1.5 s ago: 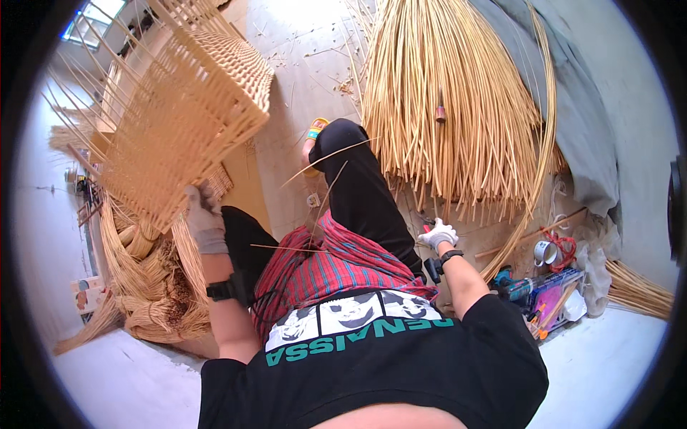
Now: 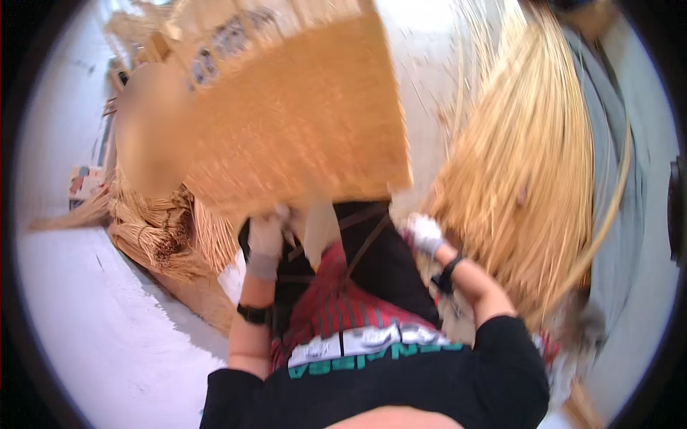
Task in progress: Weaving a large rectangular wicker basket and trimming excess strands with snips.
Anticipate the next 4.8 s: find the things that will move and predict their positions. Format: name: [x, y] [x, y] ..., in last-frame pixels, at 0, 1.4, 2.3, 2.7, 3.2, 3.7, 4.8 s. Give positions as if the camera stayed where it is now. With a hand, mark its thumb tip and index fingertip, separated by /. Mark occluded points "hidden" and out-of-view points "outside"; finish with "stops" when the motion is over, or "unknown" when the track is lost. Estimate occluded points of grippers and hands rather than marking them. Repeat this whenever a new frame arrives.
large rectangular wicker basket: [295, 123] [324, 133] [303, 126] stops
tape measure: hidden hidden [428, 225] [389, 264] [429, 235] [415, 199] [444, 153]
left hand: [284, 204]/[292, 213] [286, 225]/[303, 239] [385, 255]/[387, 242] [379, 270]/[373, 267] [211, 264]/[224, 247] [174, 257]/[181, 245] [198, 237]/[205, 231]
right hand: [407, 234]/[406, 229] [373, 235]/[375, 227] [435, 217]/[424, 207] [380, 264]/[381, 242] [421, 236]/[424, 230] [410, 173]/[406, 180] [441, 116]/[431, 135]

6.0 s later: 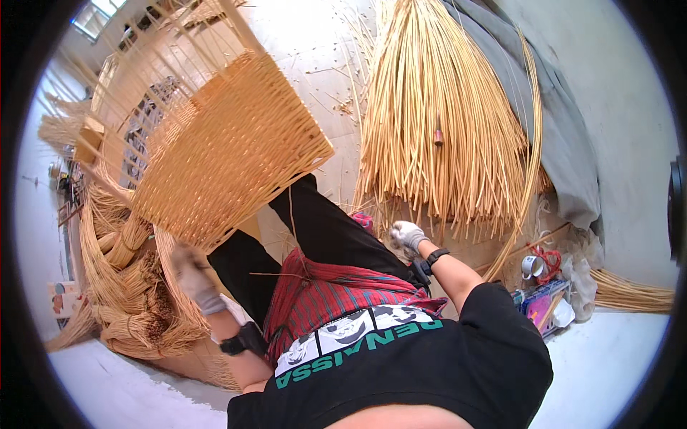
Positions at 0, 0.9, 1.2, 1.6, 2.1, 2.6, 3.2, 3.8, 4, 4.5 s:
large rectangular wicker basket: [231, 145] [301, 103] [276, 120] [235, 178] [236, 190] [244, 173] [259, 161] [265, 149] [269, 149] [272, 139]
tape measure: [397, 240] hidden hidden hidden hidden hidden [414, 257] stops
left hand: [178, 247]/[183, 240] [303, 152]/[291, 140] [333, 162]/[314, 147] [306, 143]/[284, 143] [327, 154]/[315, 140] [314, 149]/[303, 105] [285, 213]/[284, 182] [295, 228]/[286, 196] [291, 231]/[286, 200] [296, 231]/[292, 199]
right hand: [390, 234]/[391, 230] [378, 130]/[393, 121] [381, 132]/[400, 112] [339, 119]/[332, 122] [342, 138]/[329, 145] [340, 151]/[333, 148] [425, 167]/[436, 153] [431, 139]/[436, 121] [435, 138]/[442, 122] [476, 144]/[479, 128]

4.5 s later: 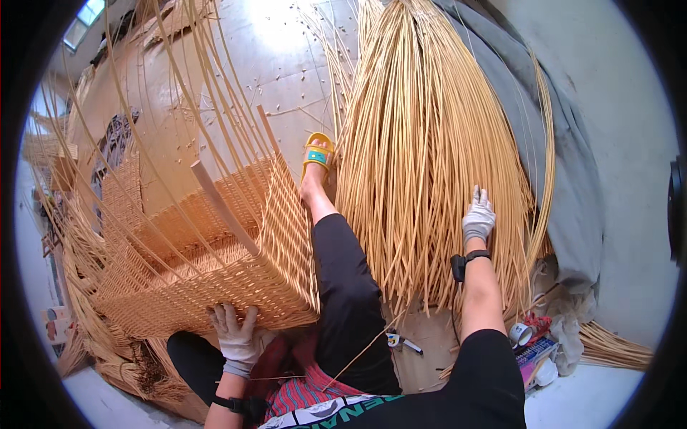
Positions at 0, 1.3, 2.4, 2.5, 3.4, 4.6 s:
left hand: [262, 331]/[252, 308] [211, 302]/[181, 279] [213, 309]/[183, 284] [212, 309]/[183, 283] [220, 302]/[190, 277] [211, 286]/[182, 264]
right hand: [473, 208]/[479, 188] [381, 130]/[423, 121] [339, 142]/[359, 107] [342, 139]/[374, 108] [334, 131]/[361, 102] [420, 210]/[419, 203]

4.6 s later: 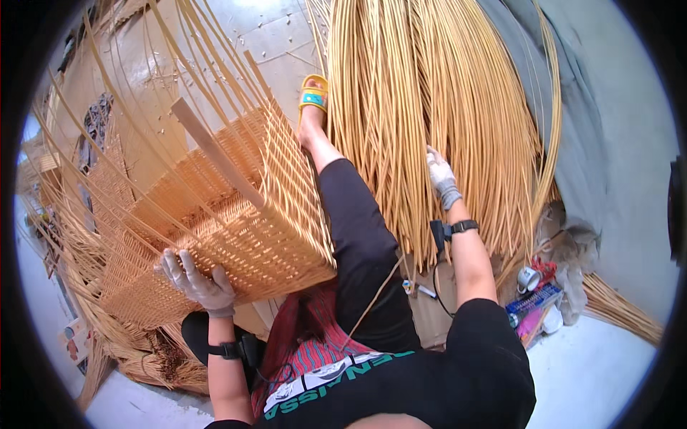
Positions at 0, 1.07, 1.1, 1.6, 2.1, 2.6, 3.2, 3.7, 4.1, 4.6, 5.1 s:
large rectangular wicker basket: [220, 220] [204, 242] [206, 244] [174, 300] [174, 300] [174, 300] [174, 300] [174, 300] [185, 270] [219, 240] [200, 277]
handful of wicker strands: [413, 150] [421, 154] [423, 153] [416, 163] [434, 147] [281, 111] [279, 263] [378, 263] [329, 341] stops
left hand: [217, 267]/[181, 249] [220, 254]/[189, 239] [220, 253]/[189, 238] [287, 273]/[274, 251] [451, 221]/[437, 207] [291, 199]/[311, 188] [247, 398]/[208, 372] [274, 378]/[256, 347] [180, 279]/[156, 260] [179, 261]/[162, 250] [245, 305]/[243, 291]
right hand: [428, 151]/[426, 144] [427, 146]/[424, 146] [431, 144]/[426, 144] [435, 158]/[398, 151] [451, 145]/[419, 140] [268, 116]/[284, 121] [269, 275]/[240, 245] [305, 404]/[289, 391] [289, 209]/[321, 171] [298, 197]/[316, 184] [306, 285]/[301, 262]

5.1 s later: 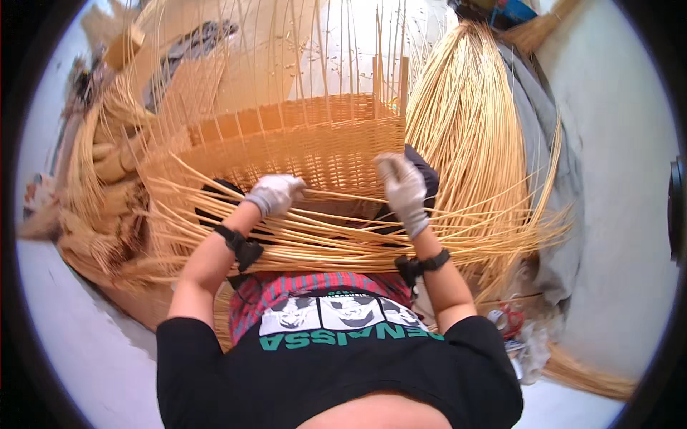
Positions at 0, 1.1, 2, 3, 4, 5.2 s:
single wicker strand: [349, 196] [450, 126] [416, 113] [348, 114] [380, 122] [420, 134]
left hand: [296, 191]/[299, 183] [347, 136]/[343, 112] [380, 111]/[380, 115] [399, 110]/[396, 104] [378, 143]/[386, 125] [327, 143]/[320, 120]
right hand: [376, 173]/[379, 159] [447, 125]/[446, 123] [454, 94]/[448, 92] [361, 117]/[359, 109] [397, 105]/[401, 99] [436, 131]/[440, 130]

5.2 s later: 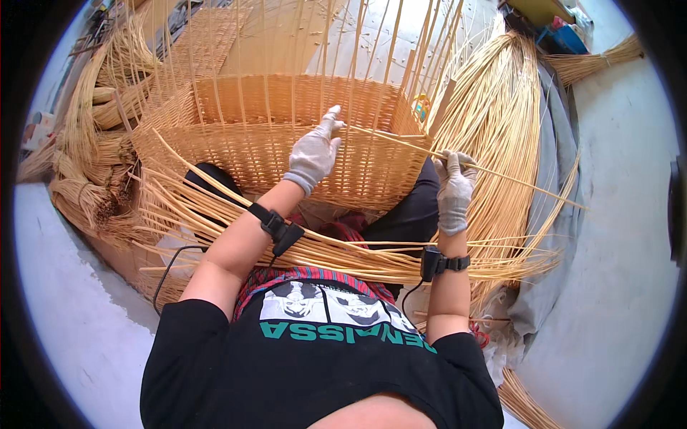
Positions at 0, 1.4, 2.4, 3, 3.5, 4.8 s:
single wicker strand: [440, 156] [443, 140] [471, 138] stops
single wicker strand: hidden hidden [463, 152] [407, 88] [426, 90] [464, 84]
left hand: [336, 139]/[334, 111] [338, 131]/[344, 119] [314, 142]/[311, 113] [363, 122]/[355, 131] [365, 117]/[351, 127] [408, 125]/[404, 131]
right hand: [457, 154]/[461, 153] [341, 236]/[341, 225] [464, 146]/[466, 147] [410, 68]/[419, 54] [448, 63]/[439, 62] [487, 68]/[495, 56]

